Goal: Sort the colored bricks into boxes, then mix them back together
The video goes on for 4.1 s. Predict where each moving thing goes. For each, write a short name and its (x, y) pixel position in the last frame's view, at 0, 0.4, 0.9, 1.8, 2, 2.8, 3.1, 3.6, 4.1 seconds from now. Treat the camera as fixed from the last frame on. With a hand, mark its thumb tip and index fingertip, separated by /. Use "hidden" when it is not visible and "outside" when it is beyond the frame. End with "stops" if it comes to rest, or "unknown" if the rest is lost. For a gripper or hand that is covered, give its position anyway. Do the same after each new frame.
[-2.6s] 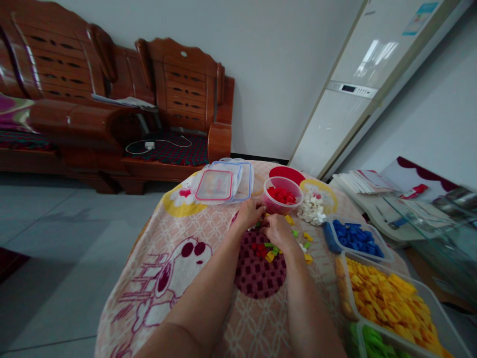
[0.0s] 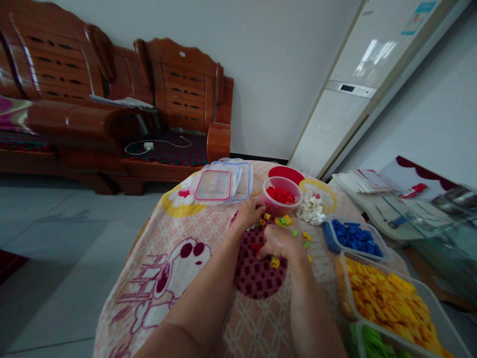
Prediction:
red brick: (260, 254) hidden hidden (266, 215) (284, 200) hidden hidden hidden hidden
right hand: (260, 259)/(267, 250) (258, 240)/(262, 236) (268, 232)/(263, 233) (268, 215)/(268, 216) (286, 202)/(288, 201) (275, 209)/(272, 211) (263, 224)/(264, 227) (264, 235)/(262, 235) (261, 228)/(261, 230)

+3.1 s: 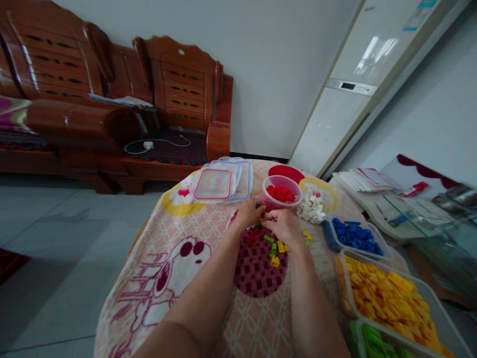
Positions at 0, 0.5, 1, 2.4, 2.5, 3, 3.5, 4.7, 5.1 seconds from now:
right hand: (263, 223)/(264, 226) (264, 234)/(262, 234) (261, 227)/(261, 229) (283, 204)/(284, 202) (276, 207)/(276, 207) (260, 233)/(256, 233) (260, 235)/(255, 234) (290, 202)/(295, 202) (288, 202)/(288, 202)

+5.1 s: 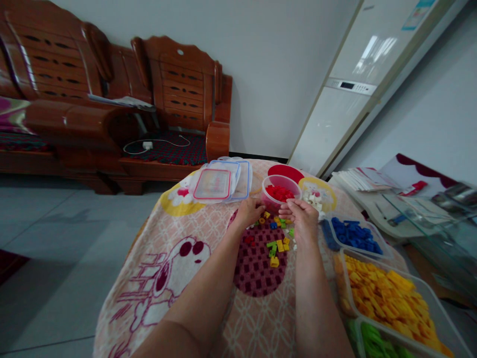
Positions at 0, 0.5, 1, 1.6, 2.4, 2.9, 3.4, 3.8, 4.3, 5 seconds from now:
red brick: (251, 239) (251, 239) (251, 238) (254, 234) (287, 202) hidden hidden hidden hidden hidden
right hand: (287, 202)/(288, 202) (259, 231)/(258, 233) (255, 240)/(251, 242) (255, 237)/(254, 238) (291, 200)/(294, 201) (276, 207)/(276, 209) (255, 230)/(258, 231) (250, 245)/(253, 245) (252, 248)/(253, 246) (257, 234)/(258, 235)

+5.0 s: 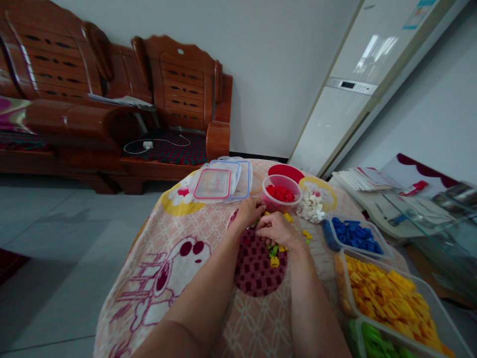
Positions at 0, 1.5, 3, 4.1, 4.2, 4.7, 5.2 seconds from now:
left hand: (263, 207)/(265, 213) (263, 207)/(265, 213) (261, 204)/(264, 209) (261, 200)/(264, 203) stops
right hand: (257, 234)/(258, 235) (260, 222)/(261, 225) (289, 200)/(292, 201) (275, 225)/(272, 223) (273, 227)/(270, 221) (275, 221)/(271, 222) (273, 223)/(272, 222)

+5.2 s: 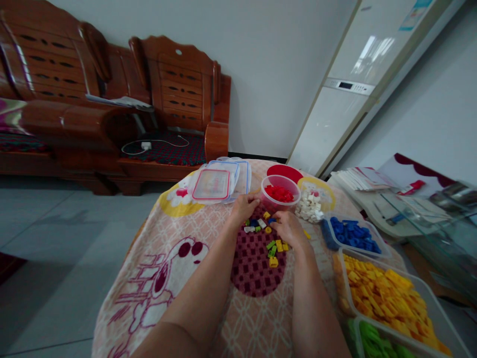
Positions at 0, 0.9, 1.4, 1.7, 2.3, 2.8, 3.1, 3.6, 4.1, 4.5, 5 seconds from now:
small blue brick: (273, 220) (331, 212) hidden hidden hidden hidden hidden hidden hidden hidden hidden
dark blue brick: (254, 223) (254, 223) (254, 223) (255, 223) (269, 213) (352, 224) hidden hidden hidden hidden hidden
left hand: (260, 201)/(262, 203) (261, 201)/(262, 204) (258, 201)/(262, 203) (259, 201)/(263, 203) (259, 201)/(262, 203) (258, 201)/(262, 204) (258, 201)/(261, 204) (258, 201)/(262, 203) (258, 211)/(261, 211) (260, 221)/(263, 220) (260, 221)/(263, 220)
right hand: (272, 224)/(271, 222) (328, 212)/(329, 207) (270, 210)/(266, 214) (254, 224)/(254, 222) (266, 217)/(268, 215) (341, 217)/(353, 217) (324, 208)/(325, 206) (294, 216)/(292, 219) (288, 232)/(287, 234) (289, 225)/(289, 228) (316, 209)/(320, 207)

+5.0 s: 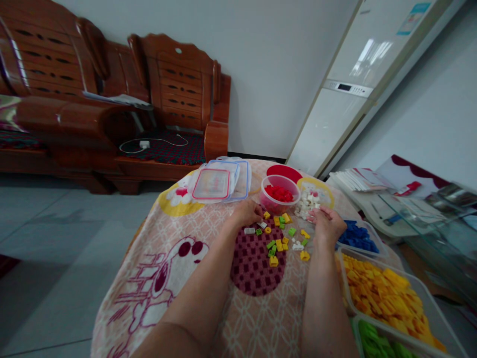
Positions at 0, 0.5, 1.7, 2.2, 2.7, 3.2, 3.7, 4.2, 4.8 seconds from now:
white brick: (262, 225) (270, 227) (314, 205) hidden hidden hidden hidden hidden hidden
long white brick: (249, 231) (249, 231) (249, 231) (249, 231) (249, 231) (249, 235) (305, 201) hidden hidden
small yellow and green brick: hidden hidden (247, 221) (251, 222) (262, 222) stops
left hand: (260, 221)/(263, 220) (266, 223)/(268, 225) (251, 206)/(249, 208) (253, 209)/(252, 215) (257, 204)/(259, 209) (257, 204)/(259, 208) (259, 207)/(260, 212) stops
right hand: (316, 209)/(319, 207) (293, 212)/(292, 214) (314, 206)/(316, 206) (304, 208)/(304, 208) (264, 222)/(263, 226) (250, 237)/(251, 237) (302, 204)/(302, 207) (308, 206)/(308, 207) (305, 226)/(304, 227)

